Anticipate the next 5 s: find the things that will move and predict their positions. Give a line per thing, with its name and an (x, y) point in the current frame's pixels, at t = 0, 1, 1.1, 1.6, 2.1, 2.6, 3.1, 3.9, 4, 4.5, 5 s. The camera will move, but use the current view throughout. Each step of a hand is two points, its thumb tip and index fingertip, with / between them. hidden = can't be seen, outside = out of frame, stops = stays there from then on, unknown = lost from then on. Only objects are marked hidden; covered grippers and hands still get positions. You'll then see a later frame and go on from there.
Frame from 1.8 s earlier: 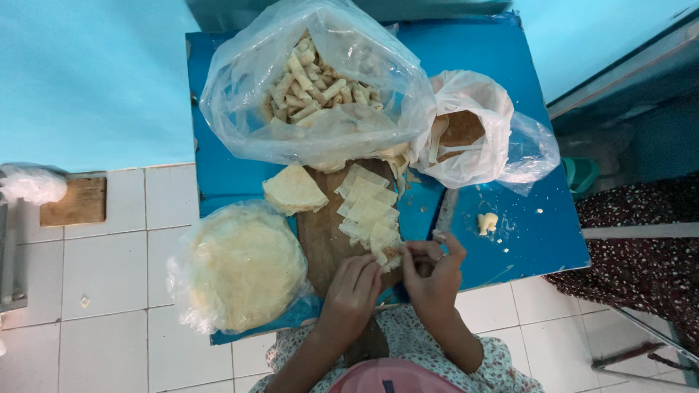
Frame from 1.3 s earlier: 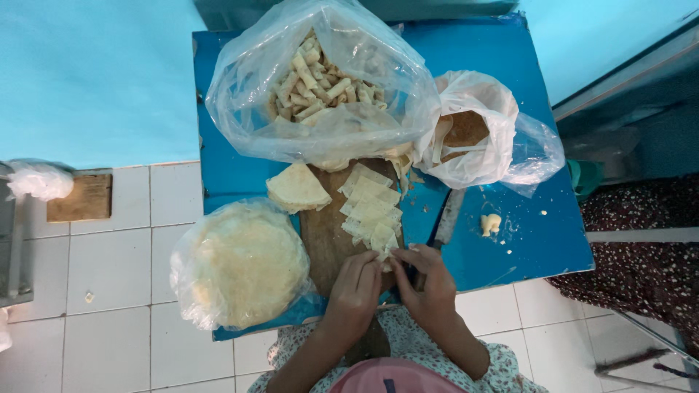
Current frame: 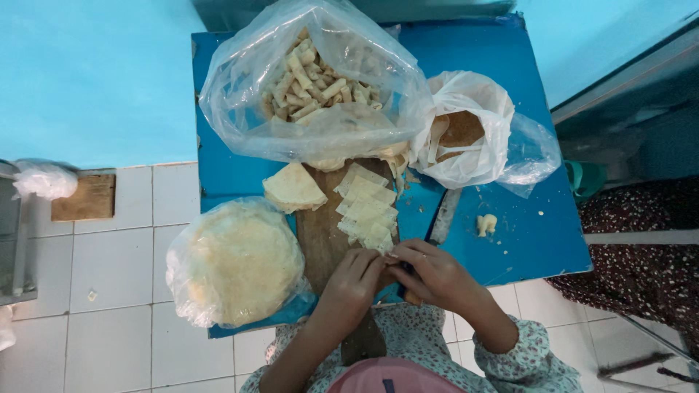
thin pastry wrapper: (382, 251) (382, 249) (382, 250) (381, 249) (383, 245) (379, 237) (375, 231) (387, 193) (385, 100) (372, 97) (372, 97)
left hand: (376, 283)/(380, 261) (371, 268)/(374, 254) (369, 274)/(372, 256) (365, 268)/(379, 253) (368, 255)/(375, 243) (367, 258)/(372, 245) (368, 236)/(367, 223) (315, 268)/(310, 256) (282, 264)/(274, 259) (330, 260)/(325, 244) (347, 258)/(348, 243)
right hand: (393, 274)/(396, 252) (392, 263)/(394, 246) (389, 262)/(392, 246) (394, 258)/(400, 235) (393, 256)/(394, 237) (390, 244)/(394, 228) (391, 240)/(394, 225) (364, 203)/(397, 165) (359, 145)/(376, 112) (376, 249)/(373, 219) (427, 163)/(429, 136)

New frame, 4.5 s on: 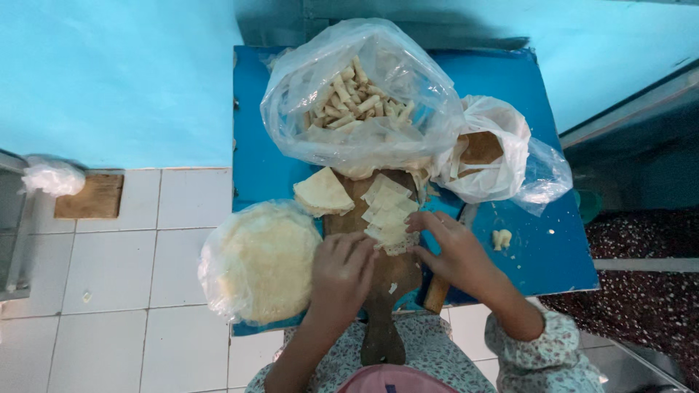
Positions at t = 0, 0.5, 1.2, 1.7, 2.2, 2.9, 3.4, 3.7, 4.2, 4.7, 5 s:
white plastic spoon: hidden hidden (494, 149) (491, 151) (492, 163) (418, 230) (424, 228) (498, 156) (461, 155) stops
left hand: (374, 256)/(371, 241) (383, 258)/(386, 244) (394, 252)/(389, 230) (391, 243)/(391, 233) (391, 245)/(391, 229) (391, 244)/(388, 225) (391, 244)/(391, 227) (389, 242)/(394, 226) (398, 243)/(399, 225) (398, 245)/(396, 215) (401, 246)/(402, 216)
right hand: (413, 250)/(413, 221) (460, 173)/(465, 149) (503, 151)/(518, 127) (510, 144)/(527, 126) (529, 161)/(552, 144) (464, 230)/(473, 222) (474, 231)/(481, 228) (528, 180)/(556, 163) (421, 236)/(428, 211) (417, 236)/(428, 208) (411, 242)/(423, 216)

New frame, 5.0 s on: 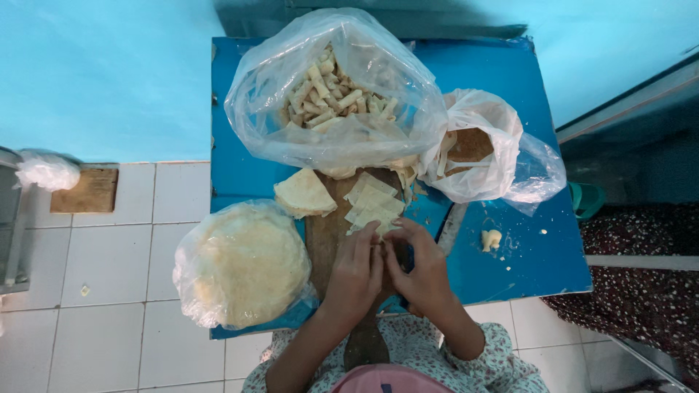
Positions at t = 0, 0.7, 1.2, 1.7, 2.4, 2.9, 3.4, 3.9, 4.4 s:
left hand: (377, 252)/(376, 222) (376, 253)/(375, 224) (379, 260)/(378, 244) (377, 261)/(381, 249) (375, 256)/(377, 242) (371, 251)/(377, 238) (376, 237)/(377, 232) (378, 246)/(378, 235) (376, 235)/(377, 230)
right hand: (388, 248)/(398, 222) (392, 256)/(398, 234) (396, 264)/(401, 230) (395, 260)/(398, 234) (391, 241)/(390, 219) (388, 241)/(392, 204) (393, 235)/(390, 214) (394, 242)/(393, 221) (393, 234)/(391, 225)

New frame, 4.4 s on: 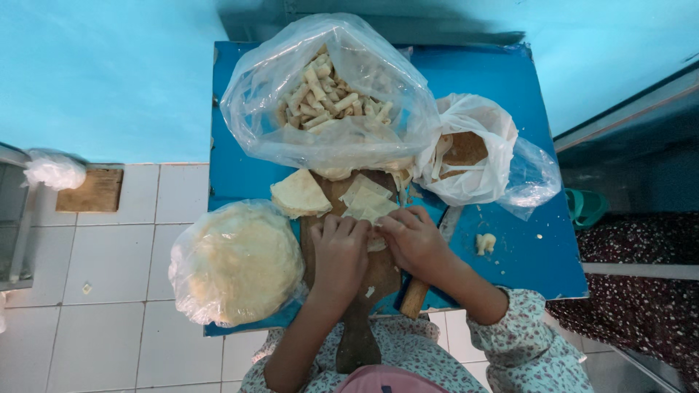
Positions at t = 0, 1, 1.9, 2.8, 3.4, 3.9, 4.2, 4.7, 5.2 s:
white plastic spoon: (439, 157) (439, 157) (439, 157) (439, 157) (439, 157) (454, 148) (463, 142) (476, 143) (460, 156)
stack of wedge-cut pastry wrappers: (300, 195) (300, 195) (296, 192) (307, 207) (320, 209) (300, 209) stops
thin pastry wrapper: (372, 229) (391, 202) hidden hidden hidden hidden hidden hidden hidden
left hand: (367, 235)/(368, 230) (355, 245)/(351, 221) (310, 209)/(308, 191) (305, 208)/(285, 192) (326, 222)/(312, 190) (323, 220)/(305, 198) (359, 256)/(341, 234) (356, 240)/(350, 229) (351, 238)/(345, 221)
right hand: (383, 234)/(381, 224) (399, 208)/(404, 217) (398, 215)/(406, 201) (379, 219)/(381, 200) (387, 227)/(387, 205) (431, 180)/(441, 155) (475, 152)/(486, 135) (484, 149)/(493, 128) (478, 155)/(493, 135)

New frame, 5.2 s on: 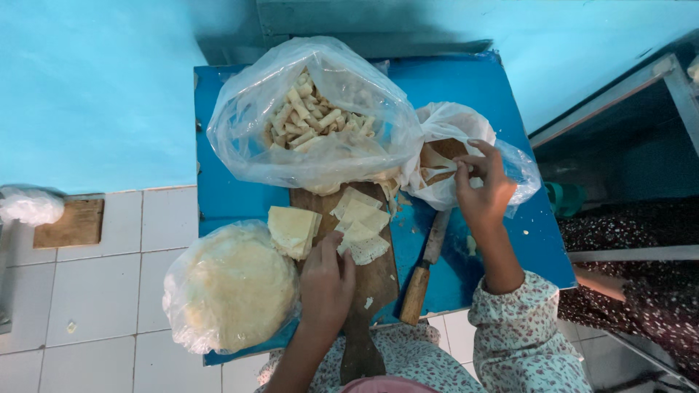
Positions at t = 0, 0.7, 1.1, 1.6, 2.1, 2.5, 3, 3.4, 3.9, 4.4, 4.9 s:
white plastic spoon: (443, 163) (447, 185) (382, 239) (377, 247) (455, 177) (420, 164) stops
left hand: (347, 253)/(339, 236) (342, 255)/(328, 231) (344, 256)/(326, 227) (344, 253)/(322, 224) (350, 258)/(331, 232) (346, 257)/(331, 240) (351, 262)/(340, 241) (350, 260)/(349, 248) (357, 263)/(352, 247) (359, 261)/(352, 242) (357, 261)/(350, 250)
right hand: (461, 162)/(473, 142) (475, 188)/(491, 168) (414, 236)/(420, 221) (420, 252)/(410, 250) (480, 188)/(503, 174) (379, 246)/(388, 221) (370, 251)/(382, 213) (371, 251)/(385, 220) (373, 251)/(393, 216) (377, 251)/(395, 216) (371, 253)/(386, 230)

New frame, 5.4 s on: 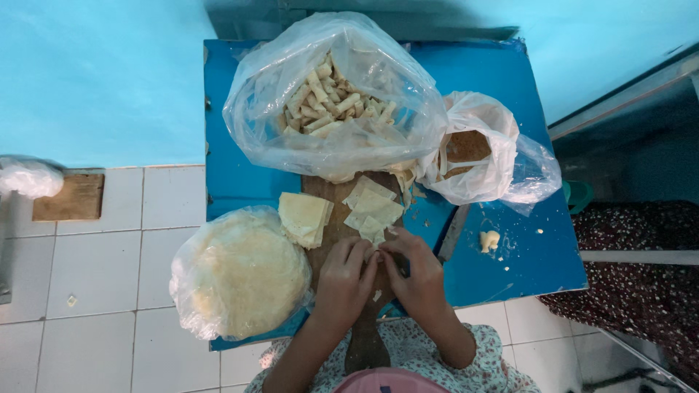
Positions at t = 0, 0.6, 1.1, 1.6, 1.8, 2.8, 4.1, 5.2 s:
thin pastry wrapper: (375, 239) (379, 240) (378, 242) (379, 245) (376, 243) (376, 239) (376, 239) (407, 238)
left hand: (374, 257)/(369, 245) (378, 263)/(377, 249) (369, 268)/(376, 249) (367, 252)/(369, 247) (365, 250)/(370, 242) (365, 257)/(371, 240) (370, 242)/(366, 228) (376, 251)/(371, 232)
right hand: (383, 255)/(391, 237) (389, 266)/(397, 232) (391, 262)/(388, 232) (384, 246)/(391, 208) (386, 244)/(388, 209) (388, 248)/(383, 220) (395, 254)/(386, 239) (417, 239)/(424, 180)

